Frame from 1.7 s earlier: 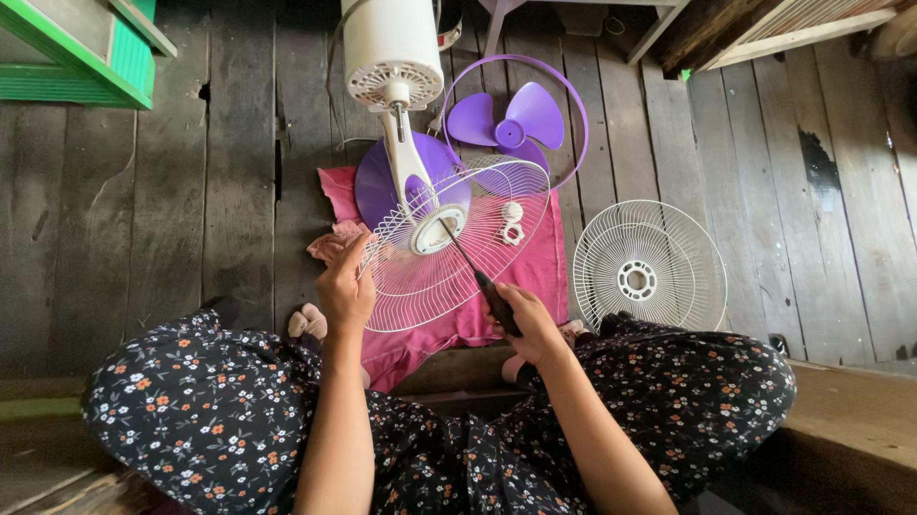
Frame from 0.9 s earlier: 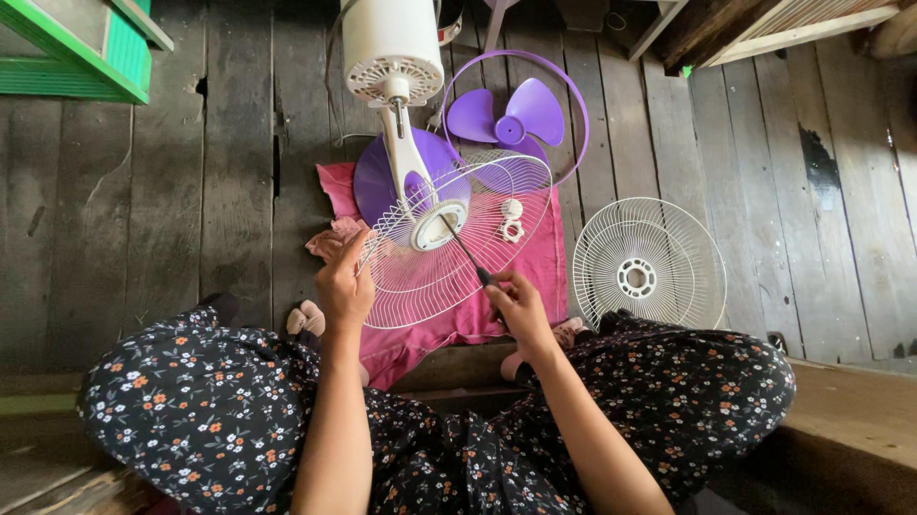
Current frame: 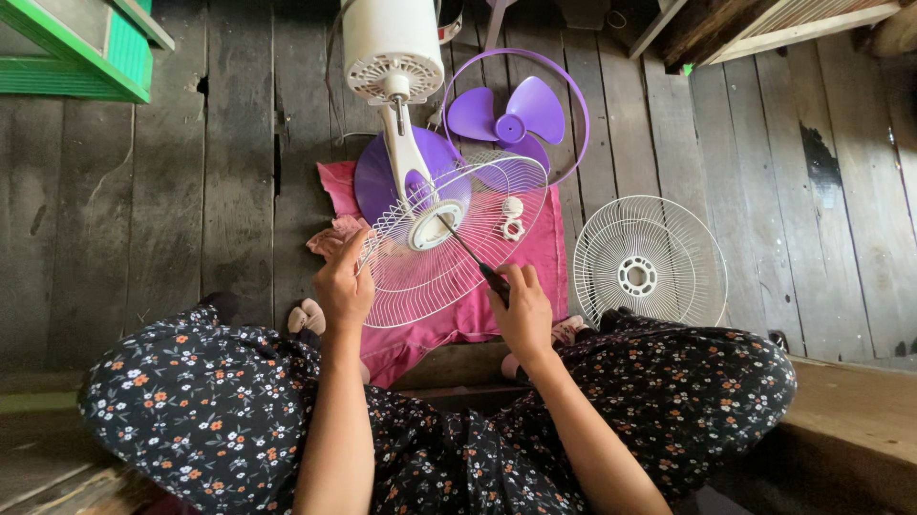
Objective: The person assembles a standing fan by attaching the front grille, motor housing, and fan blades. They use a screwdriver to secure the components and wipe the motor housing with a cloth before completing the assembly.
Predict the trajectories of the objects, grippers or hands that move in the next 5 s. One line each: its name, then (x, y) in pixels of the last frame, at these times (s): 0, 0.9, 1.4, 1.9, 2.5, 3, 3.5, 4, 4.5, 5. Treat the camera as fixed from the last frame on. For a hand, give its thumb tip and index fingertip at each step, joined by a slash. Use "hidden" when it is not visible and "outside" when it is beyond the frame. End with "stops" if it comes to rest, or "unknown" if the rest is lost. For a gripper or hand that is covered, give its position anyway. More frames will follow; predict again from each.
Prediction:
white wire front fan grille: (449, 240) (450, 239) (450, 240) (462, 252) (468, 252) (467, 255) (447, 244) (440, 233) stops
black-handled screwdriver: (483, 267) (480, 272) (482, 270) (499, 260) (486, 243) (489, 245) (536, 279) (555, 272) (558, 257) (519, 277)
left hand: (359, 250)/(363, 228) (361, 248)/(363, 228) (360, 248)/(361, 227) (378, 262)/(383, 239) (380, 267)/(387, 238) (382, 265)/(388, 240) (372, 260)/(373, 235) (374, 251)/(374, 227) stops
right hand: (491, 291)/(501, 272) (485, 303)/(495, 285) (500, 301)/(494, 274) (480, 248)/(478, 256) (469, 224)/(462, 234) (465, 237)/(466, 240) (514, 273)/(513, 275) (533, 270)/(538, 270) (541, 257)/(543, 255) (506, 270)/(507, 275)

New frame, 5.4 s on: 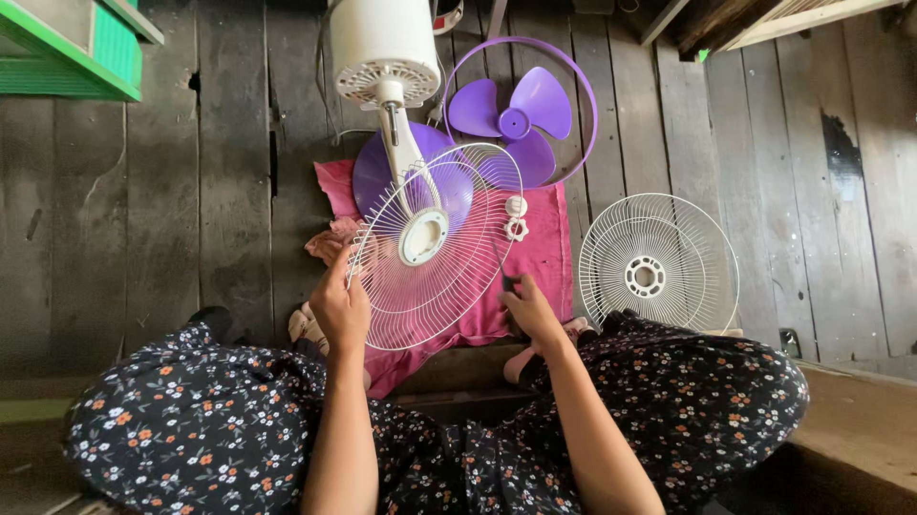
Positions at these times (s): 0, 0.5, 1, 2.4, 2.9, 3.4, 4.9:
white wire front fan grille: (433, 246) (441, 255) (441, 252) (450, 261) (442, 258) (440, 255) (444, 269)
black-handled screwdriver: (507, 280) (493, 290) (495, 290) (499, 287) (487, 290) (490, 287) (491, 296)
left hand: (353, 270)/(348, 246) (354, 272)/(352, 246) (351, 274)/(349, 248) (367, 276)/(369, 249) (355, 274)/(356, 244) (351, 272)/(351, 246) (358, 277)/(359, 250)
right hand: (503, 295)/(507, 283) (496, 304)/(495, 290) (497, 303)/(498, 290) (500, 302)/(510, 297) (498, 301)/(490, 294) (511, 292)/(500, 304) (488, 313)/(494, 296)

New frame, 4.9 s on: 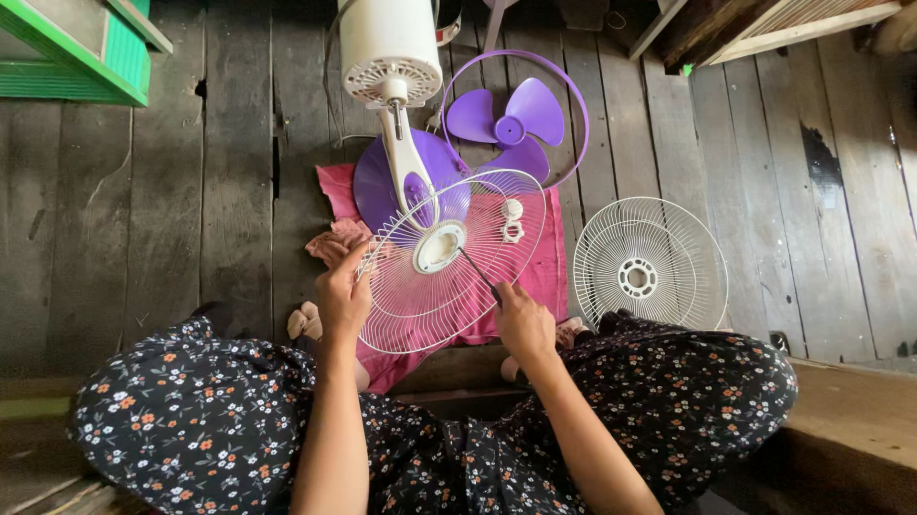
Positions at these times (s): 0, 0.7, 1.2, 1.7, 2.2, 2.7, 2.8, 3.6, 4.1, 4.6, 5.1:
white wire front fan grille: (449, 259) (440, 241) (441, 240) (440, 239) (441, 238) (442, 244) (442, 244) (445, 247) (448, 247) (446, 244) (433, 240)
black-handled screwdriver: (493, 289) (489, 279) (489, 277) (486, 277) (487, 278) (489, 279) (489, 279) (490, 284) (491, 289) (495, 288) (520, 285)
right hand: (490, 305)/(496, 289) (500, 302)/(505, 286) (495, 297)/(502, 286) (502, 288)/(499, 285) (507, 284)/(495, 286) (506, 285)/(497, 285) (502, 296)/(503, 287) (503, 292)/(495, 287) (501, 295)/(490, 295) (497, 301)/(497, 293) (519, 292)/(519, 284)

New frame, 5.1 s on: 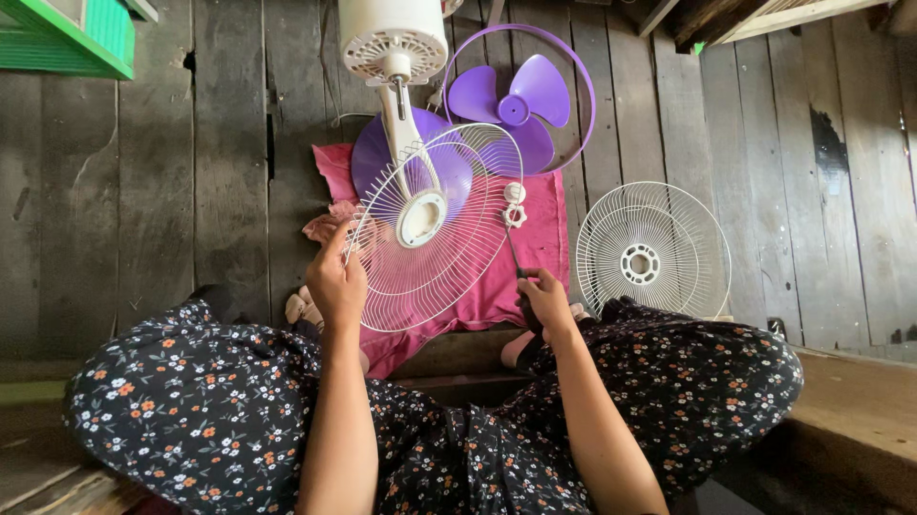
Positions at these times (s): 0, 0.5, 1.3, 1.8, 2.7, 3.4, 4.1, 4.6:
black-handled screwdriver: (520, 273) (527, 273) (538, 281) (536, 288) (490, 277) (475, 279) (472, 274) (467, 283)
right hand: (519, 280)/(520, 271) (524, 280)/(526, 276) (534, 286)/(533, 287) (534, 292)/(530, 292) (508, 295)/(503, 286) (487, 290)/(482, 291) (478, 295)/(485, 280) (485, 289)/(479, 289)

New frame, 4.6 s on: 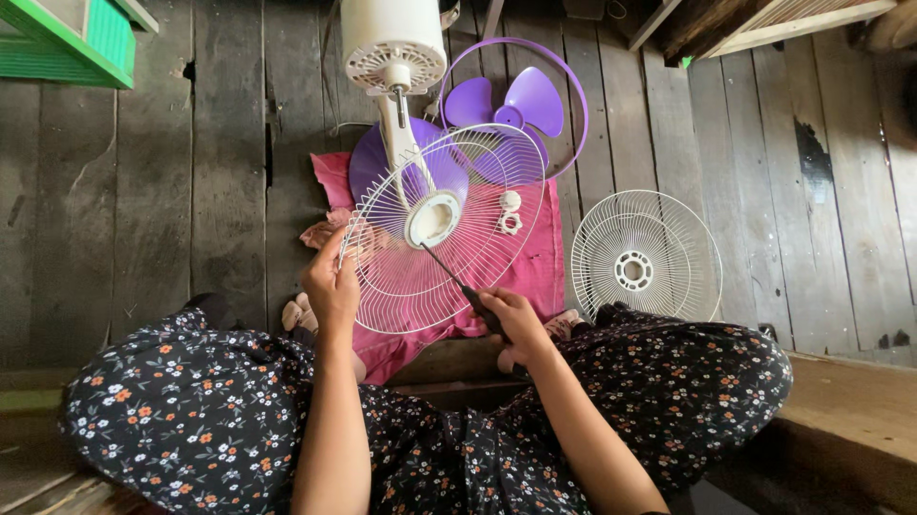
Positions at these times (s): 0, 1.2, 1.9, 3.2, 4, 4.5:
left hand: (348, 251)/(346, 227) (344, 253)/(343, 226) (349, 252)/(346, 228) (357, 251)/(355, 225) (370, 248)/(363, 230) (365, 250)/(359, 230)

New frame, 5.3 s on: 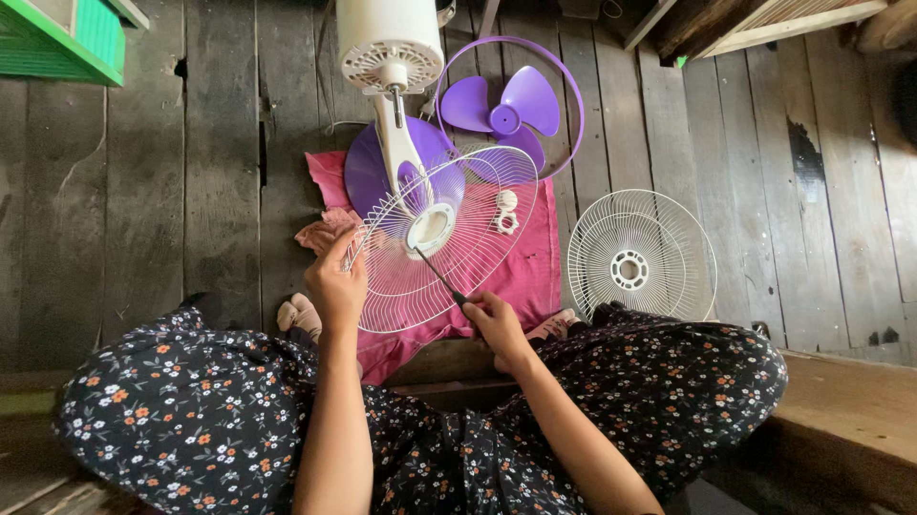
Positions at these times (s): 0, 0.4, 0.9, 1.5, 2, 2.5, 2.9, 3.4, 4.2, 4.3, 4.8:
white wire front fan grille: (441, 237) (439, 234) (432, 246) (419, 252) (425, 235) (427, 222) (430, 229) (419, 221) (437, 227) stops
black-handled screwdriver: (456, 295) (456, 290) (454, 292) (443, 296) (451, 283) (446, 275) (460, 273) (462, 261) (473, 276) stops
left hand: (359, 248)/(353, 228) (357, 246)/(351, 228) (360, 251)/(354, 244) (350, 261)/(353, 253) (373, 272)/(383, 257) (383, 264)/(374, 253) (382, 286)/(377, 254) (351, 282)/(352, 243) stops
right hand: (465, 305)/(465, 302) (465, 299)/(472, 294) (461, 310)/(470, 294) (448, 304)/(452, 302) (459, 291)/(455, 295) (454, 282)/(451, 285) (469, 283)/(465, 285) (475, 275)/(475, 262) (489, 292)/(486, 277) (489, 289)/(486, 275) (492, 281)/(490, 291)

